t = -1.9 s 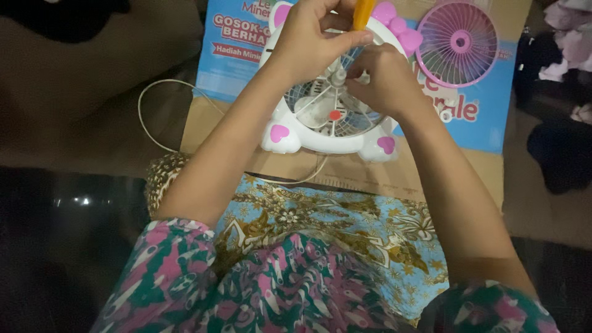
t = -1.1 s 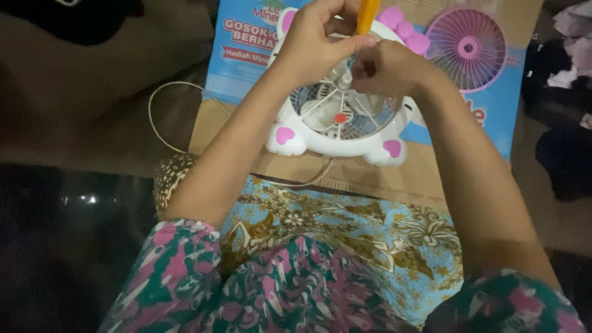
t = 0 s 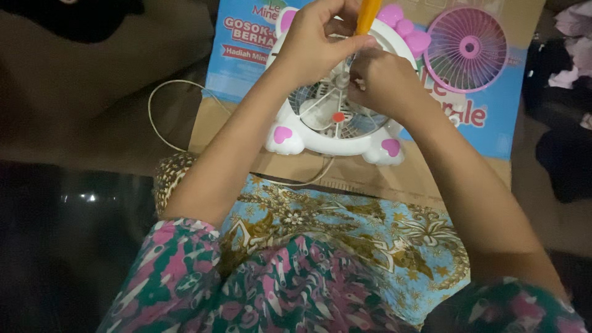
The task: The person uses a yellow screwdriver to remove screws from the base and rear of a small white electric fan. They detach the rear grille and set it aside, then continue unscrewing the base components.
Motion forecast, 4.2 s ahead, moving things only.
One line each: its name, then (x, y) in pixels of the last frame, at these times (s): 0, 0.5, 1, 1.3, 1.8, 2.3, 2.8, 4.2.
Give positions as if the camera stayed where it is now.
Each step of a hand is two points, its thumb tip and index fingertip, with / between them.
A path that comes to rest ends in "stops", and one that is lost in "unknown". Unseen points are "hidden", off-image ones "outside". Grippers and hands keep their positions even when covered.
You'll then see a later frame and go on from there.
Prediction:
yellow-handled screwdriver: (364, 27) (360, 26) (358, 25) (358, 27) (370, 38) (368, 41) (368, 43) (355, 45)
left hand: (370, 42)/(364, 18) (367, 40)/(362, 17) (365, 40)/(359, 16) (365, 42)/(359, 20) (366, 61)/(359, 47) (364, 68)/(359, 52) (365, 69)/(359, 52) (355, 68)/(356, 53)
right hand: (353, 89)/(359, 83) (354, 90)/(358, 81) (351, 93)/(362, 83) (356, 96)/(360, 83) (358, 41)/(372, 21) (359, 40)/(372, 34) (359, 41)/(369, 34) (360, 46)/(358, 17)

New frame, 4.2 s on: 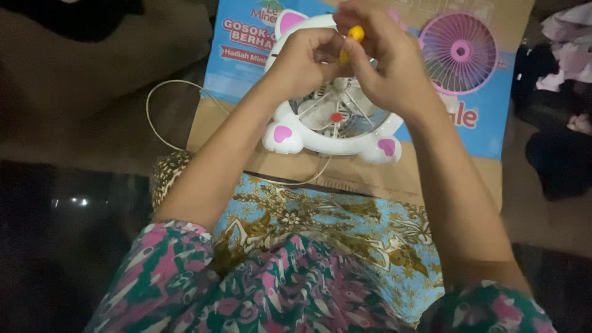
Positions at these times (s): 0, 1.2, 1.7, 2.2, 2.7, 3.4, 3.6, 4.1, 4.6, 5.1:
yellow-handled screwdriver: (350, 46) (355, 51) (360, 55) (360, 55) (355, 46) (325, 25) (317, 21) (325, 25) (327, 24) (333, 26)
left hand: (350, 69)/(351, 54) (353, 72)/(360, 44) (359, 73)/(351, 56) (356, 75)/(363, 51) (349, 70)/(355, 54) (335, 41)/(334, 22) (327, 30)/(324, 12) (336, 39)/(333, 16) (338, 40)/(336, 18) (343, 43)/(342, 19)
right hand: (353, 47)/(351, 18) (355, 42)/(356, 26) (347, 36)/(363, 25) (351, 42)/(379, 22) (354, 54)/(352, 22) (360, 54)/(357, 49) (344, 86)/(344, 79) (347, 78)/(349, 75) (343, 100)/(351, 76) (344, 84)/(343, 71)

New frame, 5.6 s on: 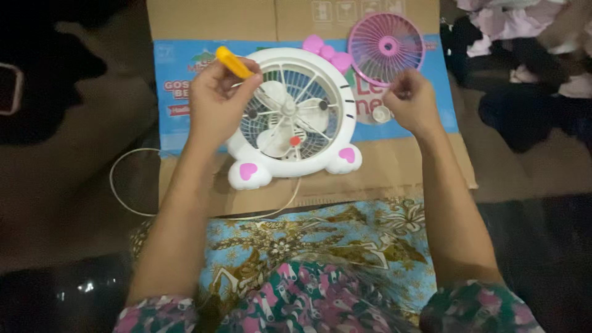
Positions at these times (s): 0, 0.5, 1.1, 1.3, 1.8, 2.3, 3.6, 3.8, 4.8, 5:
yellow-handled screwdriver: (242, 71) (225, 69) (222, 69) (231, 70) (239, 66) (243, 66) stops
left hand: (256, 81)/(250, 67) (243, 71)/(239, 60) (241, 75)/(233, 63) (248, 75)/(241, 63) (252, 71)/(249, 62) (257, 73)/(253, 61) stops
right hand: (386, 94)/(394, 91) (402, 114)/(409, 111) (371, 102)/(375, 97) (311, 108)/(309, 99) (292, 110)/(289, 102) (293, 109)/(294, 99) (288, 107)/(289, 98) (287, 108)/(293, 99) stops

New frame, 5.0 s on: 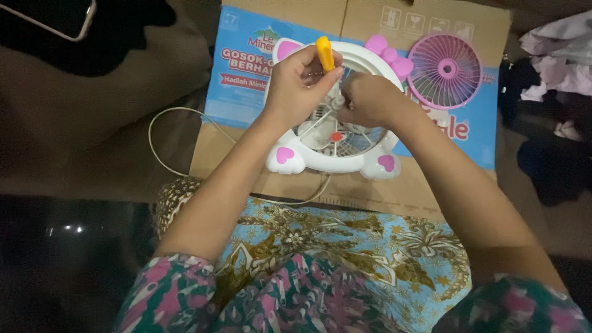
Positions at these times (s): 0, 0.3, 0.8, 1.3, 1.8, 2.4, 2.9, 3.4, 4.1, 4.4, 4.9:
small white plastic spindle: (338, 101) (338, 101) (338, 101) (338, 101) (338, 101) (338, 101) (338, 101) (338, 101) (341, 100) (362, 84) (460, 150)
right hand: (343, 115)/(354, 106) (344, 119)/(358, 109) (355, 111)/(359, 102) (353, 110)/(355, 101) (346, 112)/(354, 104) (410, 97)/(414, 92) (429, 137)/(436, 138) (437, 126)/(441, 126) (337, 102)/(340, 94) (360, 85)/(362, 80) (457, 146)/(461, 147)

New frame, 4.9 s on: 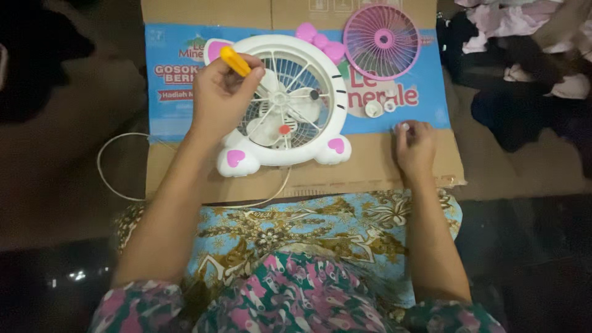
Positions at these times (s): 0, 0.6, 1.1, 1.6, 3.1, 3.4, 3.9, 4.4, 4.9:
small white cat-shaped electric fan: (279, 101) (279, 101) (279, 101) (282, 102) (300, 112) (305, 100) (287, 100) (272, 89) (269, 95)
yellow-handled screwdriver: (242, 69) (295, 135) (358, 123) (355, 104) (340, 92) (342, 18) (346, 36) (349, 49) (351, 60)
small white plastic spindle: (405, 128) (396, 137) stops
left hand: (259, 72)/(258, 63) (307, 139)/(311, 120) (273, 107)/(228, 62) (239, 84)/(232, 87) (221, 69)/(253, 71) (227, 76)/(253, 83) (229, 86)/(233, 111) (228, 89)/(226, 114) (222, 89)/(212, 102)
right hand: (401, 124)/(406, 124) (347, 155)/(331, 146) (356, 92)/(348, 104) (332, 103)/(345, 112) (333, 64)/(325, 78) (355, 25)/(336, 46) (318, 42)/(299, 59) (356, 26)/(324, 38) (336, 39)/(339, 48)

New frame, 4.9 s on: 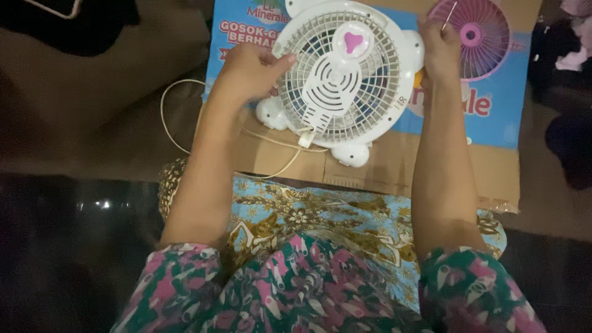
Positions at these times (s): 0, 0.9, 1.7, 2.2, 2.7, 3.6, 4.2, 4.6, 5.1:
small white cat-shaped electric fan: (340, 76) (324, 88) stops
yellow-handled screwdriver: (435, 48) (436, 51) (403, 170) (374, 168) (369, 154) (359, 152) (363, 141) (358, 144) hidden
left hand: (293, 61)/(278, 73) (265, 53)/(278, 55) (354, 130)/(336, 125) (335, 150)/(341, 146) (338, 149)/(345, 144) (341, 153)/(345, 148) (351, 150)/(358, 124) (360, 153)/(362, 128) (356, 155)/(362, 138)
right hand: (424, 22)/(424, 32) (420, 30)/(434, 45) (398, 176)/(394, 149) (378, 179)/(371, 156) (380, 165)/(381, 148) (366, 161)/(366, 146) (353, 152)/(353, 131) (355, 152)/(359, 129) (362, 121)/(367, 152)

